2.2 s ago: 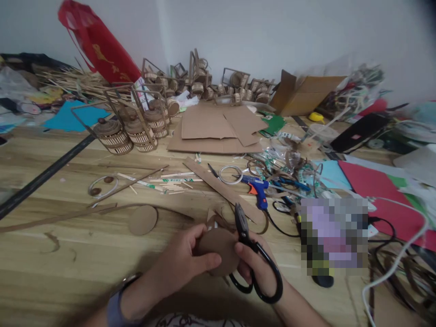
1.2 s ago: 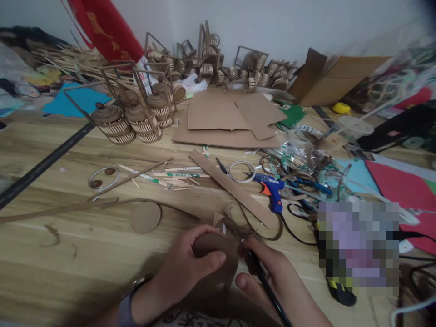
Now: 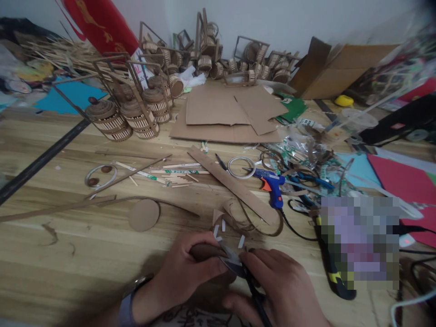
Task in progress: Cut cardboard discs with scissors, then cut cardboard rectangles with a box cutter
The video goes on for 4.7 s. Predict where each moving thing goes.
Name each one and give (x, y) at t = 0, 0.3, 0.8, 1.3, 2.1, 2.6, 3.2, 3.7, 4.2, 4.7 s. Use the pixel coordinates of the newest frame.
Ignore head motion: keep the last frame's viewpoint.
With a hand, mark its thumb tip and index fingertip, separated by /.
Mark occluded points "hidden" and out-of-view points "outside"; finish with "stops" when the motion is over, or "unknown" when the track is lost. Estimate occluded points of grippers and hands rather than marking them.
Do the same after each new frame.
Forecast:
black-handled scissors: (247, 274) (246, 276) (255, 265) (251, 268) (247, 272) (259, 245) (253, 243) (253, 239) stops
cardboard disc: (208, 253) (207, 255) (215, 260) (208, 254) (209, 255) (206, 257) (145, 214) (142, 216) hidden hidden
left hand: (231, 262)/(226, 265) (232, 264)/(227, 265) (230, 257)/(222, 255) (230, 258)/(229, 257) (232, 264)/(226, 263) (208, 244)/(208, 235) (157, 216)/(144, 212) (148, 223)/(146, 221) (144, 203)/(152, 197) (143, 204)/(156, 204)
right hand: (219, 298)/(239, 275) (219, 308)/(241, 282) (225, 297)/(241, 269) unknown

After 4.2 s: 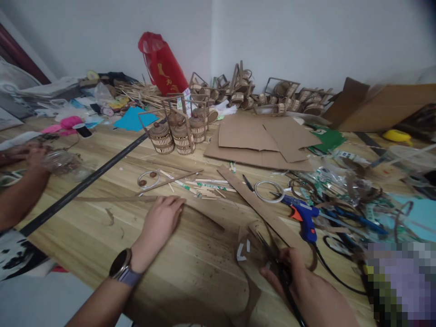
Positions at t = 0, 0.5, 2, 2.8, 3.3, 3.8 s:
black-handled scissors: (279, 267) (279, 269) (293, 249) (267, 226) (268, 220) (268, 220)
curly cardboard offcuts: (253, 254) (253, 254) (244, 265) (233, 247) (251, 256) (290, 287)
left hand: (178, 207)/(184, 204) (179, 207)/(188, 211) (236, 269)/(231, 272) (219, 265)/(202, 260) (252, 255)/(274, 247) outside/(307, 300)
right hand: (266, 265)/(281, 266) (265, 271)/(278, 265) (284, 261)/(285, 241) (275, 255)/(264, 219) (234, 271)/(246, 230) (323, 301)/(279, 263)

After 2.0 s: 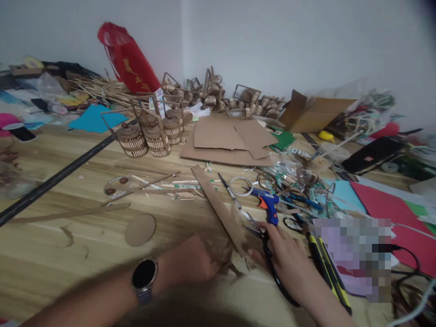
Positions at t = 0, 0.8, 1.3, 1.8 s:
black-handled scissors: (261, 233) (240, 217) (240, 211) (240, 211)
curly cardboard offcuts: (223, 257) (212, 244) (229, 252) (265, 281)
left hand: (216, 261)/(211, 265) (198, 261)/(182, 259) (227, 245)/(244, 233) (272, 312)/(269, 271)
right hand: (254, 245)/(255, 227) (248, 241)/(237, 211) (210, 262)/(220, 223) (280, 268)/(248, 246)

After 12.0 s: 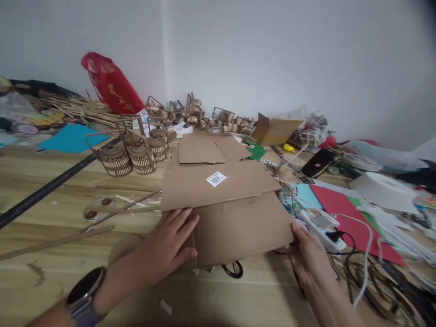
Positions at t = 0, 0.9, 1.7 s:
left hand: (195, 249)/(201, 219) (177, 176)/(178, 154) (176, 171)/(178, 149)

